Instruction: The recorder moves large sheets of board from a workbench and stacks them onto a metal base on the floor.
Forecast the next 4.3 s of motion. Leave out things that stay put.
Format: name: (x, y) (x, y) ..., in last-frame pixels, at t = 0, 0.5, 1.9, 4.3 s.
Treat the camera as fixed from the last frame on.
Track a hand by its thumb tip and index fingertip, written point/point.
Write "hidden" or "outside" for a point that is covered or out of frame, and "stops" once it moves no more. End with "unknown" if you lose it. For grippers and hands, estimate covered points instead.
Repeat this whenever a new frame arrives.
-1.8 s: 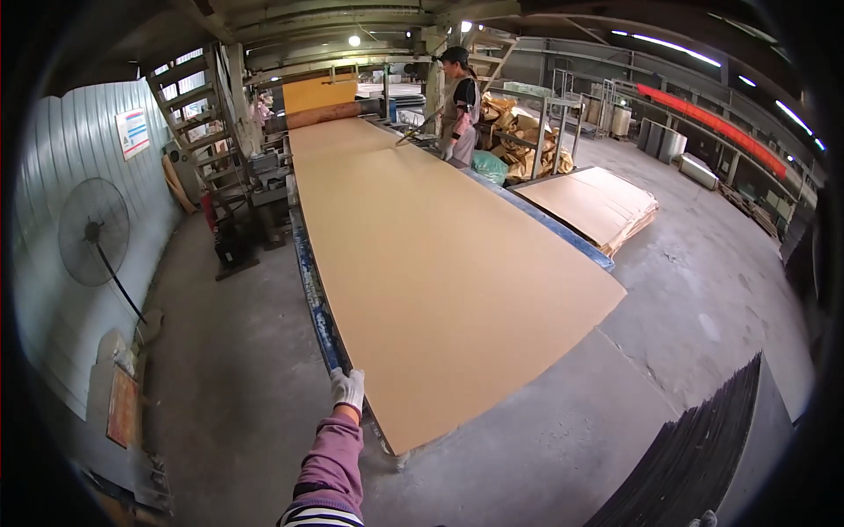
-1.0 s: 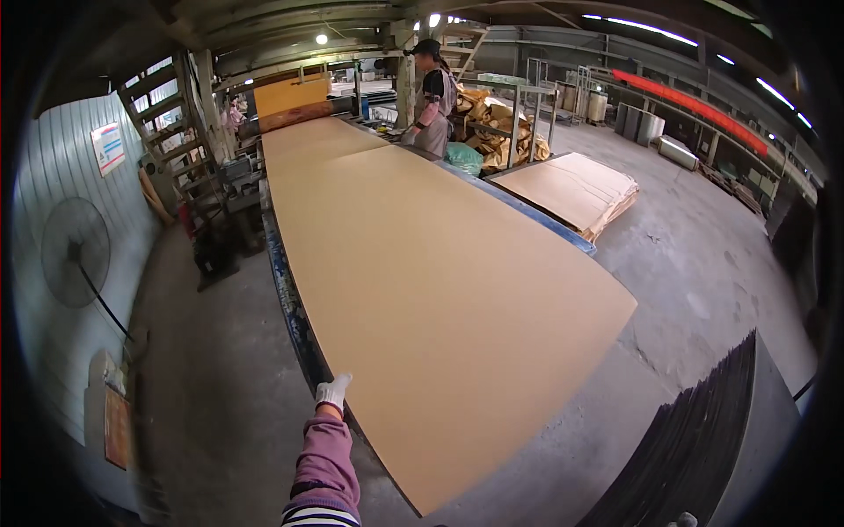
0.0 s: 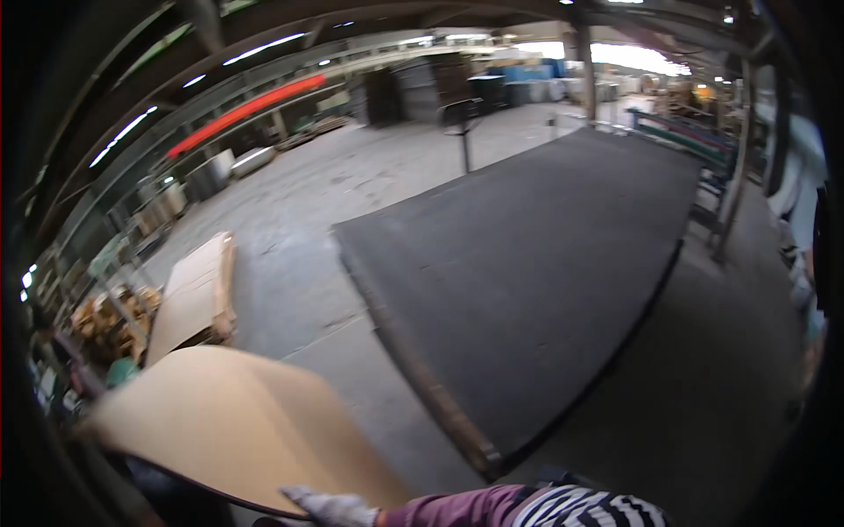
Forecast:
large tan board with black back: (231, 422) (609, 185) (601, 183) (425, 116)
stack of black boards: (514, 290) (514, 290) (599, 199) (437, 144)
left hand: (99, 433)/(107, 423) (534, 247)/(535, 225) (596, 243)/(588, 247) (480, 159)/(476, 165)
right hand: (305, 516)/(290, 498) (585, 364)/(562, 378) (682, 186)/(678, 193) (615, 130)/(619, 130)

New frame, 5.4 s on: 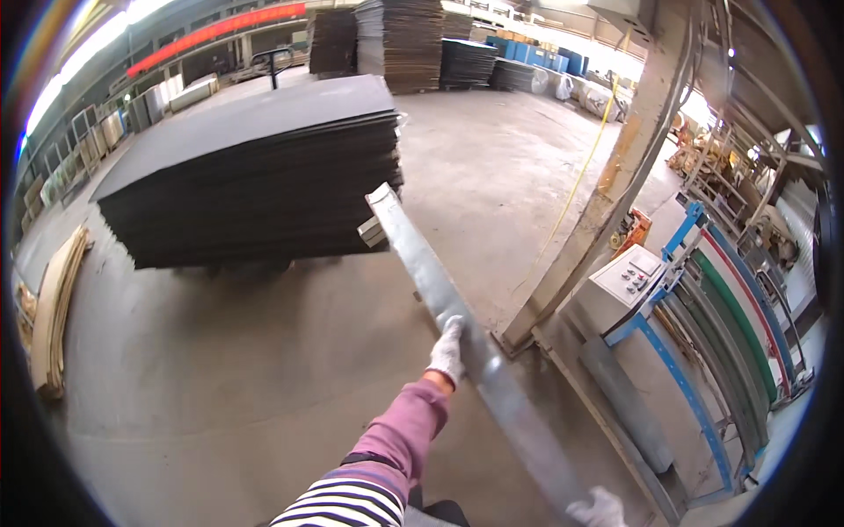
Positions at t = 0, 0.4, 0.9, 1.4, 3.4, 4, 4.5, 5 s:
rectangular metal base frame: (488, 375) (330, 482) outside hidden hidden hidden hidden hidden
left hand: (455, 326)/(463, 329) (278, 495)/(305, 493) unknown
right hand: (575, 509)/(586, 505) outside unknown

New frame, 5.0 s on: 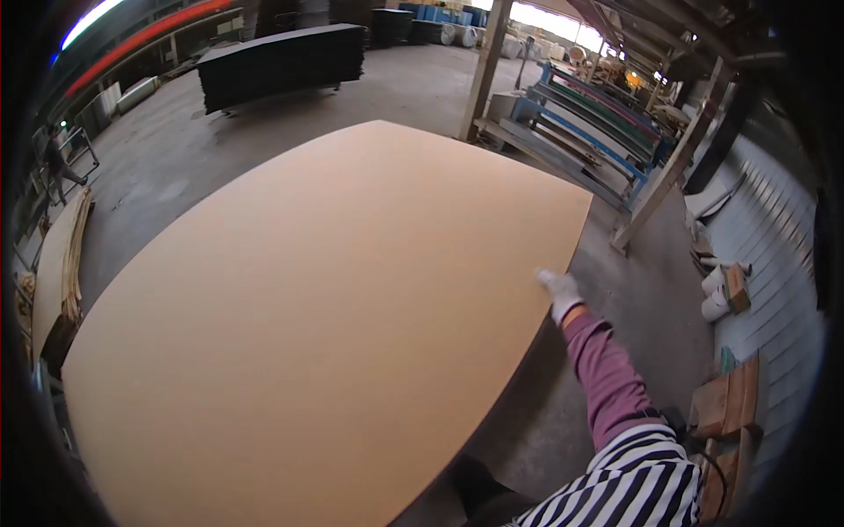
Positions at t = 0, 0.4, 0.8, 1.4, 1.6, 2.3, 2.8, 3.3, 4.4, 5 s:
large tan board with creases: (316, 323) (409, 306) (405, 341) (366, 380) (366, 380) (366, 380) (366, 380) (349, 359) (346, 344) (354, 362)
right hand: (543, 266)/(541, 266) (509, 315)/(510, 315) (481, 361)/(471, 361) (519, 431)/(521, 435) (521, 489)/(523, 487) outside (429, 454)/(427, 458) (451, 415)/(451, 427) (414, 461)/(419, 466) (418, 468)/(418, 469)

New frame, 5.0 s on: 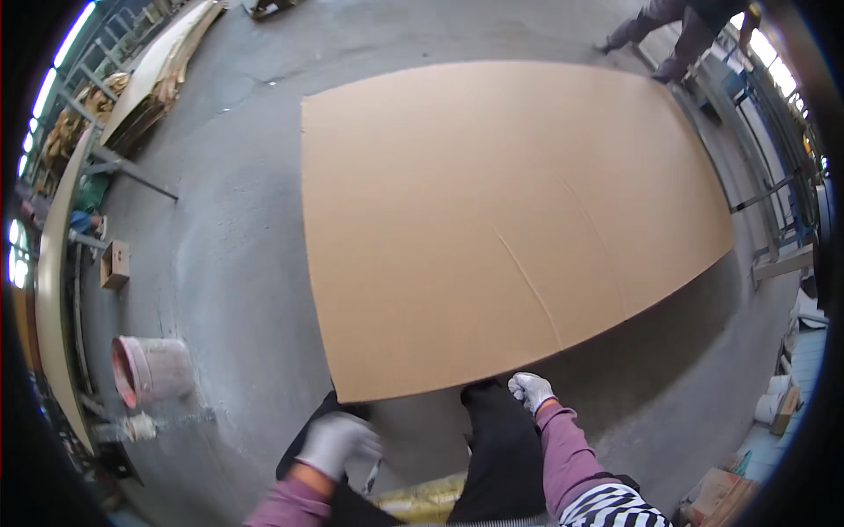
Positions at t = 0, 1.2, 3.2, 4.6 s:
large tan board with creases: (501, 217) (479, 211) hidden hidden
large tan board: (55, 283) (55, 283) (520, 213) (475, 209)
left hand: (368, 435)/(373, 434) (343, 383)/(335, 377) (302, 396)/(304, 385) (353, 372)/(344, 373)
right hand: (524, 380)/(523, 381) (581, 326)/(573, 327) (607, 350)/(603, 347) (575, 345)/(566, 347)

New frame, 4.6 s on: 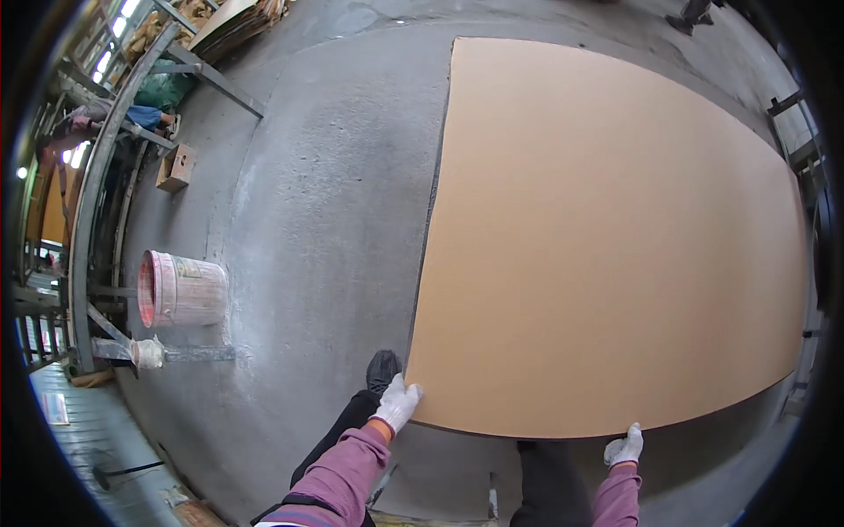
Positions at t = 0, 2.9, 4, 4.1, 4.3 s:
large tan board: hidden (697, 304) (612, 243) stops
left hand: (416, 386)/(404, 380) (367, 417)/(394, 407) (421, 388)/(410, 376) (416, 387)/(399, 373) (422, 391)/(408, 377)
right hand: (635, 424)/(625, 421) (661, 441)/(661, 441) (609, 427)/(600, 427) (617, 425)/(605, 425) (631, 422)/(621, 418)

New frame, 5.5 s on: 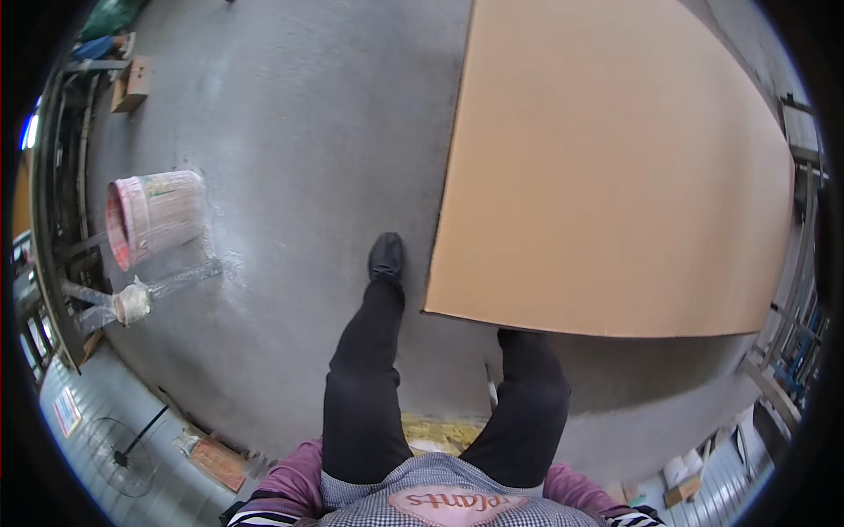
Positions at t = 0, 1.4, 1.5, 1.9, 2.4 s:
right hand: (528, 446)/(518, 451) (705, 487)/(722, 466) unknown

